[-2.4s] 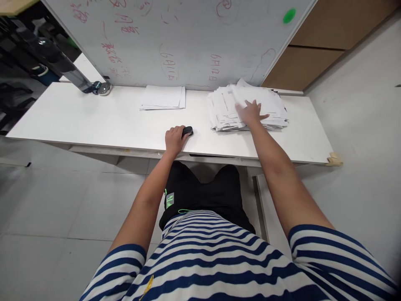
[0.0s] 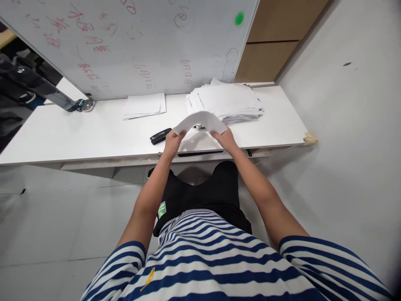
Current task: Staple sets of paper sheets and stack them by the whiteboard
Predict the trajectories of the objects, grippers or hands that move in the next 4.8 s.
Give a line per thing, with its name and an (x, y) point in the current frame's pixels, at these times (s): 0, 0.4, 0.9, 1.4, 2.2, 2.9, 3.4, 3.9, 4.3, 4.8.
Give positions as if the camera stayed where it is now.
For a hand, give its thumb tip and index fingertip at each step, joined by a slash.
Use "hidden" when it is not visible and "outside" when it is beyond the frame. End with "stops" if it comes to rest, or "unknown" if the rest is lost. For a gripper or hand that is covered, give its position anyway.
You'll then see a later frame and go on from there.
black stapler: (161, 136) (161, 136) (161, 136) (166, 135) (168, 140) stops
set of white paper sheets: (200, 120) (194, 128) (196, 133) (207, 146) (195, 148) (194, 151) (195, 151) (202, 141) (202, 140) (155, 104)
left hand: (185, 130)/(184, 130) (186, 133)/(184, 132) (187, 136)/(186, 136) (167, 139)/(165, 133) (170, 135)/(170, 133) (179, 126)/(174, 123) (159, 120)/(166, 126) (153, 128)/(163, 135) (154, 129)/(163, 136) (158, 131)/(162, 140)
right hand: (209, 132)/(211, 130) (205, 135)/(207, 130) (208, 138)/(210, 134) (218, 152)/(220, 148) (206, 154)/(207, 150) (204, 157)/(205, 153) (206, 152)/(205, 150) (219, 139)/(217, 139) (218, 139)/(218, 138) (167, 104)/(170, 105)

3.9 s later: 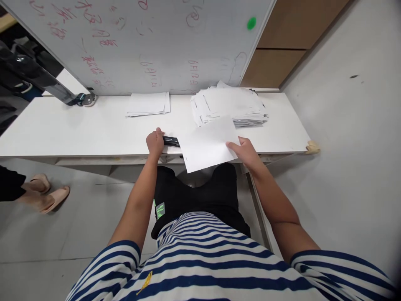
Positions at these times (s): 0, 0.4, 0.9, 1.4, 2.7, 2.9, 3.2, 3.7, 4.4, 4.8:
set of white paper sheets: (209, 145) (208, 143) (161, 104) (148, 104) stops
set of white paper sheets: (234, 102) (234, 102) (234, 102) (234, 102) (236, 102) (228, 100) (230, 101) (244, 78) (203, 128) (207, 129)
left hand: (158, 128)/(166, 135) (158, 128)/(167, 137) (162, 131)/(166, 140) (162, 133)/(166, 141) (159, 131)/(165, 137) (159, 131)/(165, 137) (159, 130)/(165, 137) (155, 128)/(162, 135) (183, 134)/(183, 133) (194, 134)/(189, 132)
right hand: (225, 143)/(223, 143) (225, 143)/(224, 142) (174, 105)/(177, 106) (158, 101)/(160, 94) (222, 108)/(226, 104) (220, 113)/(224, 105) (221, 110)/(223, 105) (238, 92)/(234, 98) (229, 136)/(217, 133) (221, 131)/(221, 129)

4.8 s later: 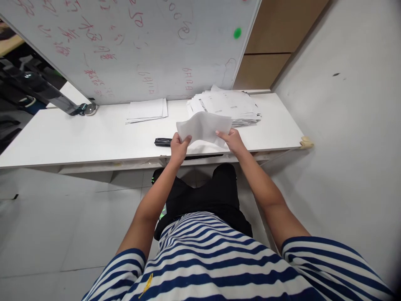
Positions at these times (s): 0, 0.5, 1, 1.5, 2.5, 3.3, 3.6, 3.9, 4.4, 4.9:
set of white paper sheets: (204, 130) (206, 136) (208, 140) (212, 147) (194, 158) (194, 159) (195, 159) (194, 159) (207, 149) (211, 147)
left hand: (191, 135)/(186, 134) (195, 139)/(194, 138) (195, 142)/(194, 145) (178, 139)/(172, 127) (174, 140)/(172, 143) (182, 131)/(177, 129) (183, 131)/(178, 129) (177, 126)/(175, 128) (175, 145)/(170, 139) (175, 143)/(168, 139)
right hand: (216, 131)/(216, 129) (214, 139)/(215, 137) (218, 144)/(218, 147) (221, 152)/(223, 150) (203, 159)/(205, 158) (207, 161)/(206, 163) (206, 161)/(206, 163) (205, 162)/(204, 162) (220, 149)/(220, 150) (226, 148)/(226, 146)

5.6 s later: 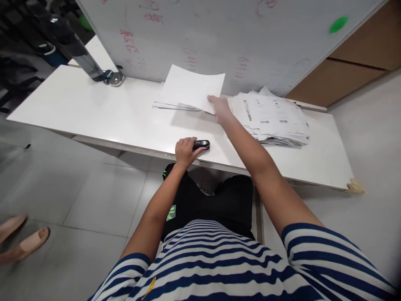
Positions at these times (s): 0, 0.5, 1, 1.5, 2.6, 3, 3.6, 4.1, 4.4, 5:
black stapler: (199, 145) (200, 149) (197, 144) (192, 139) (196, 148) (196, 148) (196, 148) (196, 148) (195, 141) (203, 146)
set of white paper sheets: (191, 89) (180, 98) stops
set of white paper sheets: (276, 116) (276, 116) (271, 117) (270, 110) (236, 135) (248, 138) (242, 146) (237, 158) (239, 164) (225, 162)
left hand: (205, 149)/(197, 141) (206, 154)/(199, 145) (202, 146)/(195, 139) (196, 141)/(190, 135) (217, 140)/(211, 138) (226, 141)/(223, 138) (231, 150)/(226, 149) (213, 148)/(209, 140) (194, 144)/(193, 136) (201, 153)/(199, 143)
right hand: (206, 95)/(206, 98) (190, 104)/(196, 91) (250, 122)/(260, 113) (265, 121)/(268, 118) (274, 160)/(262, 150) (274, 150)/(272, 141) (252, 156)/(251, 152) (254, 169)/(255, 163) (253, 174)/(254, 170) (239, 172)/(240, 166)

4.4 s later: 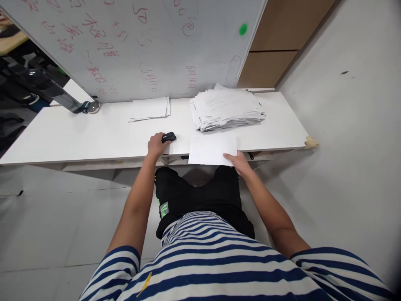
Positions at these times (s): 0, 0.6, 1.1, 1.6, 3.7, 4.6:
black stapler: (166, 138) (174, 141) (174, 142) (171, 142) (170, 138) (173, 138)
set of white paper sheets: (213, 150) (200, 152) (198, 154) (199, 153) (145, 108) (150, 108)
left hand: (170, 142)/(167, 136) (177, 148)/(173, 140) (183, 123)/(178, 127) (189, 127)/(181, 124) (179, 141)/(175, 138) (177, 140)/(171, 136)
right hand: (223, 153)/(225, 151) (211, 155)/(213, 151) (210, 157)/(210, 157) (211, 159)/(210, 160) (157, 106)/(160, 98) (218, 111)/(226, 107)

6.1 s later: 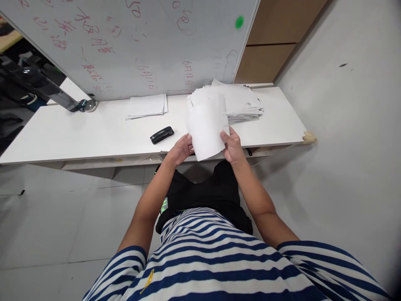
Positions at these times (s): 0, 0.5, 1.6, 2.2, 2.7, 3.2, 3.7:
black stapler: (162, 135) (162, 135) (162, 135) (162, 135) (164, 134) (168, 138) (169, 138)
set of white paper sheets: (207, 128) (203, 138) (200, 133) (198, 136) (215, 144) (202, 146) (193, 151)
left hand: (192, 135)/(196, 136) (192, 138)/(190, 133) (186, 137)/(181, 131) (184, 138)/(181, 136) (167, 137)/(163, 130) (169, 142)/(168, 137) (170, 142)/(169, 137)
right hand: (221, 131)/(219, 122) (227, 134)/(211, 135) (213, 132)/(212, 130) (212, 137)/(212, 139) (223, 153)/(224, 153) (216, 152)/(214, 152) (206, 155)/(208, 157)

